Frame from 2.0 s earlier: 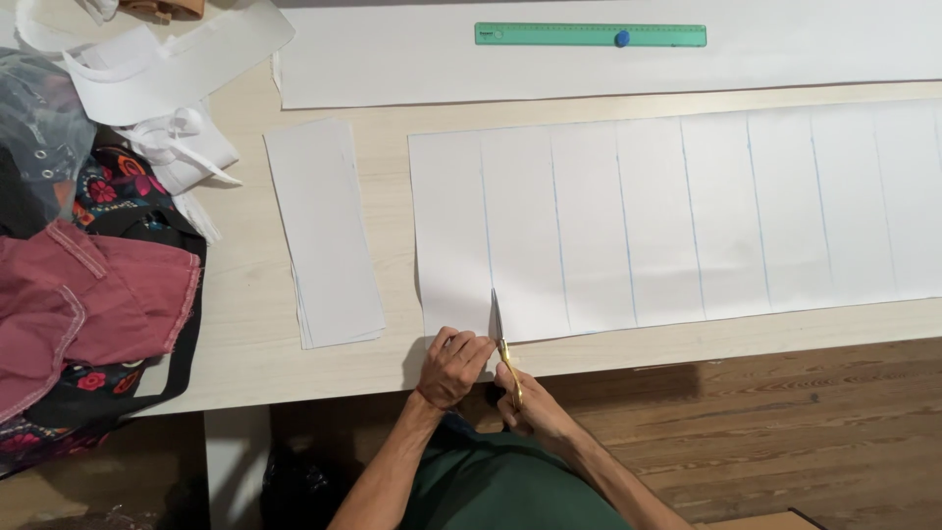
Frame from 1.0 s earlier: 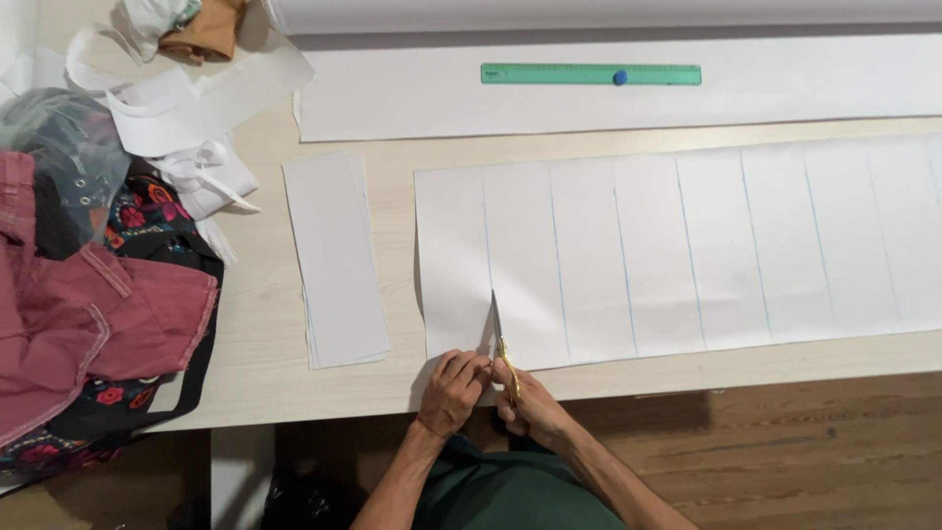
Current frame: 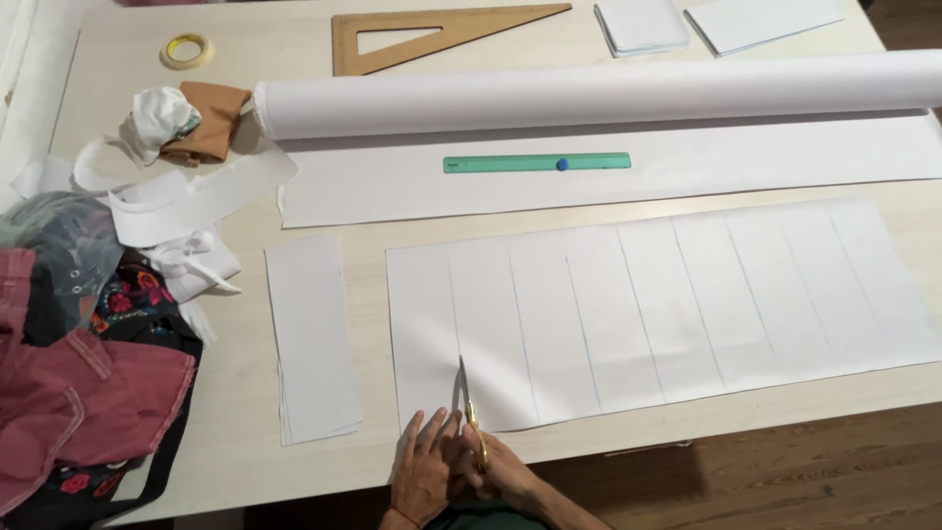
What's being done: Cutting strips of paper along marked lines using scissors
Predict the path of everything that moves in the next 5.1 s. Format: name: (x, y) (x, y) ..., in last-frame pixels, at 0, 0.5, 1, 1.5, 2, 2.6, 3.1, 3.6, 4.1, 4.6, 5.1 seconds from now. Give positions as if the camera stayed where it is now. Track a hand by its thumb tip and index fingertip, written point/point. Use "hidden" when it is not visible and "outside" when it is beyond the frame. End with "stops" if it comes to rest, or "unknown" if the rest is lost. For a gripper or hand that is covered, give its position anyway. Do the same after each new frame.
gold-handled scissors: (469, 412) (471, 411) (471, 412) (471, 410) (469, 399) (467, 382) (466, 369) (465, 354) (462, 337) (460, 321) (457, 307)
left hand: (479, 466)/(472, 422) (454, 454)/(473, 422) (452, 454)/(467, 423) (453, 454)/(470, 422) (458, 457)/(467, 422) (480, 471)/(466, 447) (469, 471)/(460, 457) (478, 471)/(464, 454) (482, 473)/(470, 440) (483, 477)/(477, 429) (481, 478)/(476, 430)
right hand: (466, 425)/(458, 449) (466, 423)/(451, 445) (466, 424)/(453, 447) (466, 423)/(460, 447) (461, 411)/(464, 437) (462, 394)/(470, 423) (458, 382)/(470, 408) (457, 369)/(471, 393) (453, 346)/(468, 371) (452, 328)/(465, 354) (448, 313)/(462, 341)

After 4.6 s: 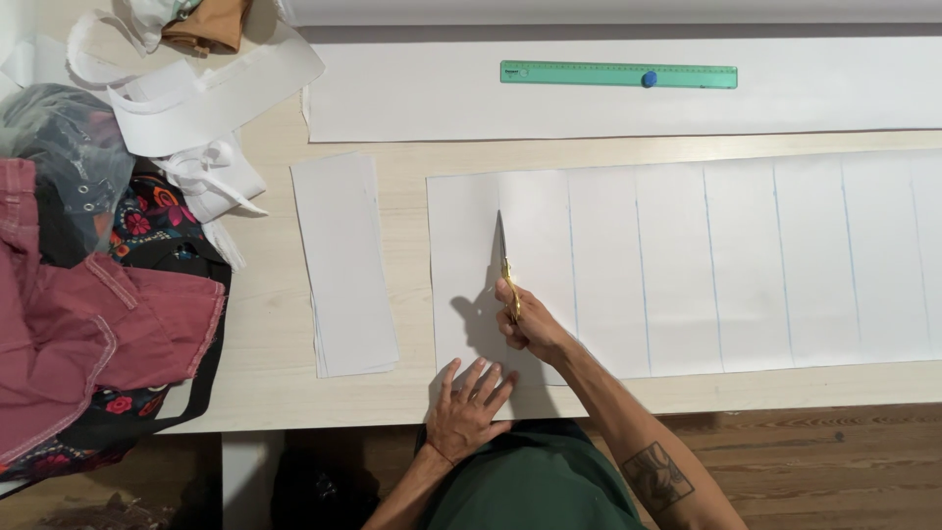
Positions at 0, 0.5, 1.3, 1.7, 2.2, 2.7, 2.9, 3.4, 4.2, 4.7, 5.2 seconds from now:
gold-handled scissors: (506, 269) (504, 254) (502, 226) (503, 216) (571, 310) (574, 338) (559, 337) (519, 329) (589, 371) (582, 382) (592, 380)
white paper sheet with blue lines: (704, 265) (704, 265) (704, 265) (704, 265) (704, 265) (704, 265) (734, 278) (710, 290) (716, 297) stops
white paper strip: (468, 280) (468, 280) (468, 280) (468, 280) (462, 274) (427, 260) (362, 273) (337, 273) (353, 265) stops
left hand: (514, 422)/(513, 378) (512, 422)/(512, 380) (513, 420)/(513, 377) (517, 418)/(511, 375) (452, 343)/(425, 303) (384, 295)/(377, 261) (328, 324)/(323, 301) (352, 331)/(331, 322) (382, 216)/(336, 204) (400, 254)/(322, 217) (388, 282)/(336, 252)
right hand: (498, 277)/(509, 305) (495, 261)/(506, 290) (492, 231)/(502, 257) (493, 219)/(504, 247) (554, 333)/(553, 351) (551, 366)/(559, 364) (537, 366)/(545, 366) (500, 360)/(511, 363) (564, 396)/(566, 405) (561, 413)/(564, 420) (573, 406)/(571, 413)

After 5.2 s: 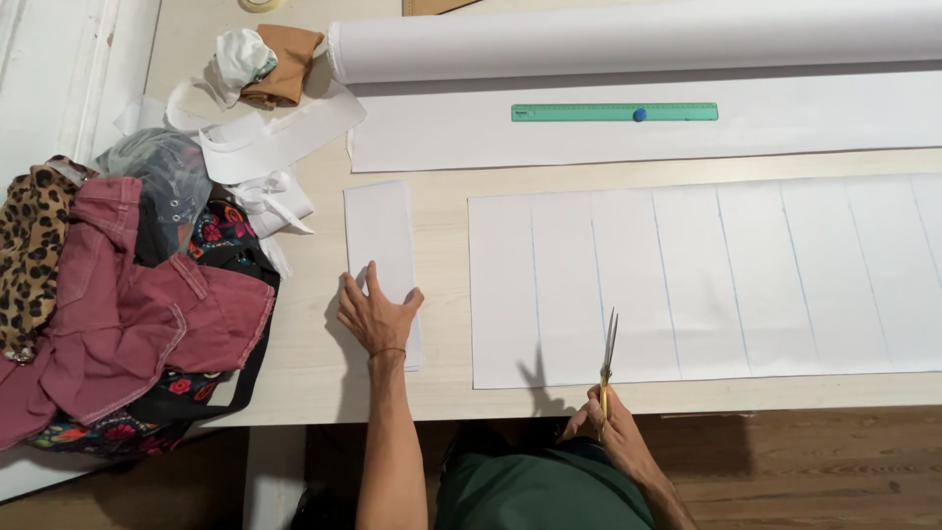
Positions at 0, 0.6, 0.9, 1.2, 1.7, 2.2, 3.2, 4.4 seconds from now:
gold-handled scissors: (605, 374) (612, 380) (610, 380) (612, 379) (587, 381) (586, 462) (552, 431) (550, 407)
left hand: (415, 293)/(370, 264) (412, 227)/(364, 206) (419, 227)/(363, 206) (432, 306)/(365, 278) (418, 322)/(368, 303) (539, 400)/(532, 380) (538, 380)/(538, 385) (535, 389)/(536, 391)
right hand: (588, 398)/(586, 409) (595, 404)/(593, 418) (592, 404)/(593, 418) (595, 400)/(593, 413) (575, 403)/(572, 419) (597, 484)/(584, 486) (547, 449)/(548, 478) (541, 424)/(553, 452)

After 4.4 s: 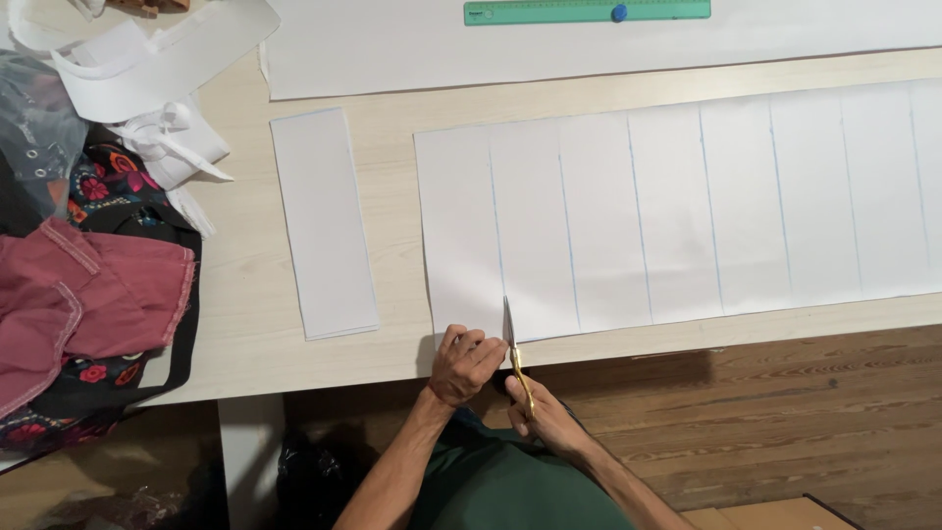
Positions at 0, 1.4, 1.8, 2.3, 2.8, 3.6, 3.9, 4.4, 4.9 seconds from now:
gold-handled scissors: (515, 358) (510, 330) (506, 314) (506, 297) (504, 278) (499, 252) (497, 237) (494, 214) (490, 194)
left hand: (498, 342)/(500, 343) (503, 359)/(512, 335) (476, 365)/(508, 337) (503, 363)/(509, 337) (498, 375)/(509, 348) (511, 368)/(502, 354) stops
right hand: (506, 377)/(519, 402) (504, 341)/(487, 364) (499, 328)/(501, 353) (498, 313)/(502, 337) (496, 292)/(503, 319) (489, 265)/(503, 291) (488, 249)/(499, 277) (486, 224)/(498, 253) (480, 202)/(496, 230)

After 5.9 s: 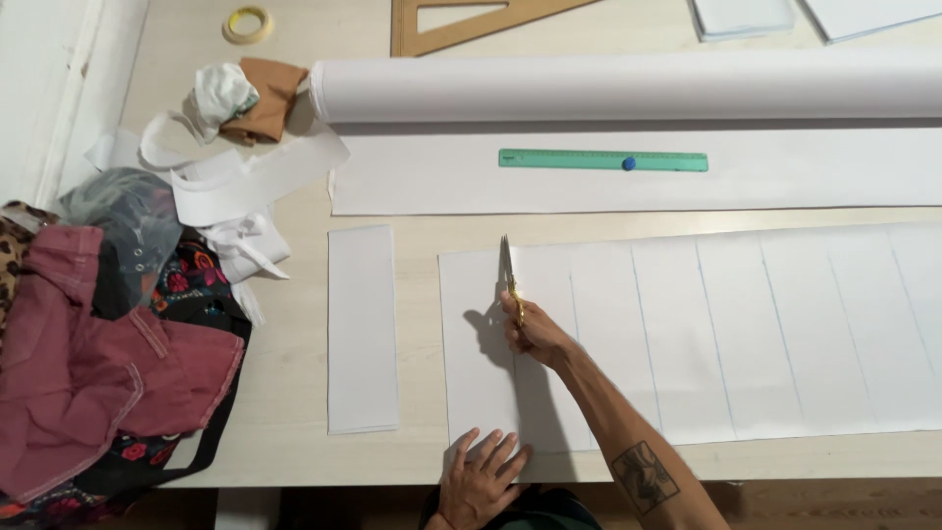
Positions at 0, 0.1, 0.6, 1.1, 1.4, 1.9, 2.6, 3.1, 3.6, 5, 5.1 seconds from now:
gold-handled scissors: (512, 289) (512, 285) (591, 387) (586, 388) (587, 385) (589, 384) (559, 386) (542, 443) (555, 522) (536, 495) (536, 495)
white paper sheet with blue lines: (724, 337) (724, 337) (724, 337) (724, 337) (724, 337) (724, 337) (720, 348) (695, 341) stops
white paper strip: (478, 350) (478, 350) (476, 342) (383, 328) (372, 336) (362, 333) (370, 326) stops
left hand: (530, 478)/(526, 448) (529, 482)/(527, 450) (465, 406)/(443, 358) (380, 376)/(380, 333) (367, 389)/(347, 354) (365, 388)/(341, 358) (401, 306)/(356, 287) (403, 306)/(362, 289) (514, 444)/(505, 420) (520, 438)/(524, 444) (519, 438)/(524, 444)
right hand: (501, 291)/(513, 314) (506, 288)/(512, 315) (565, 415)/(574, 416) (563, 412)/(572, 423) (564, 408)/(571, 420) (569, 405)/(570, 417) (540, 405)/(549, 419) (538, 457)/(535, 482) outside (528, 520)/outside (526, 520)/outside

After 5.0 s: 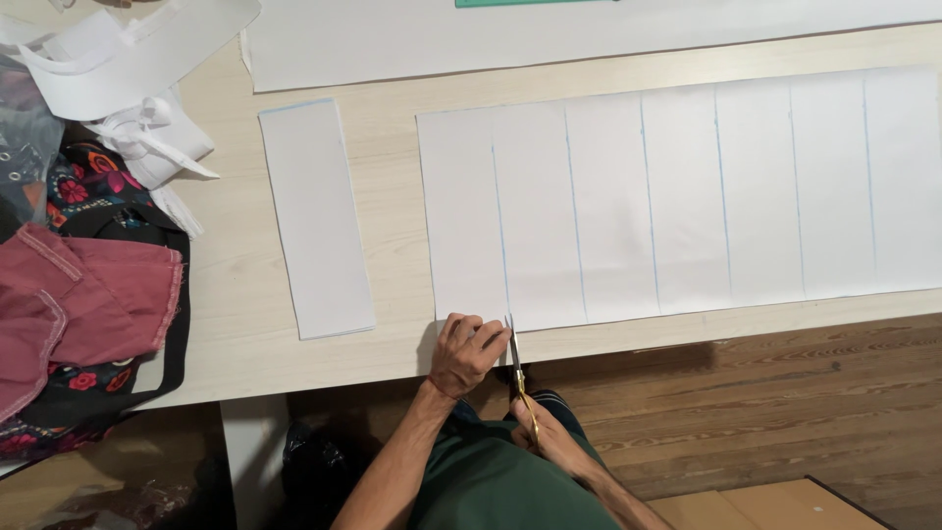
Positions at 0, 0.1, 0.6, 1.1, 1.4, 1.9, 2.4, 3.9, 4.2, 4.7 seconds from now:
gold-handled scissors: (520, 377) (520, 376) (517, 373) (517, 364) (517, 358) (518, 351) (517, 341) hidden (519, 339) (514, 332)
white paper sheet with blue lines: (684, 199) (685, 199) (682, 201) (684, 202) (684, 199) (687, 209) (690, 205) (695, 228) stops
left hand: (499, 325)/(504, 330) (498, 325)/(504, 330) (501, 331)/(505, 332) (502, 335)/(506, 333) (502, 339)/(506, 335) (500, 335)/(504, 336) (503, 335)/(504, 336) (515, 338)/(516, 326) (509, 347)/(528, 325) (499, 345)/(511, 328)
right hand: (513, 400)/(520, 422) (511, 400)/(519, 422) (509, 400)/(522, 420) (509, 389)/(519, 413) (508, 385)/(519, 407) (508, 369)/(519, 394) (510, 356)/(511, 381) unknown

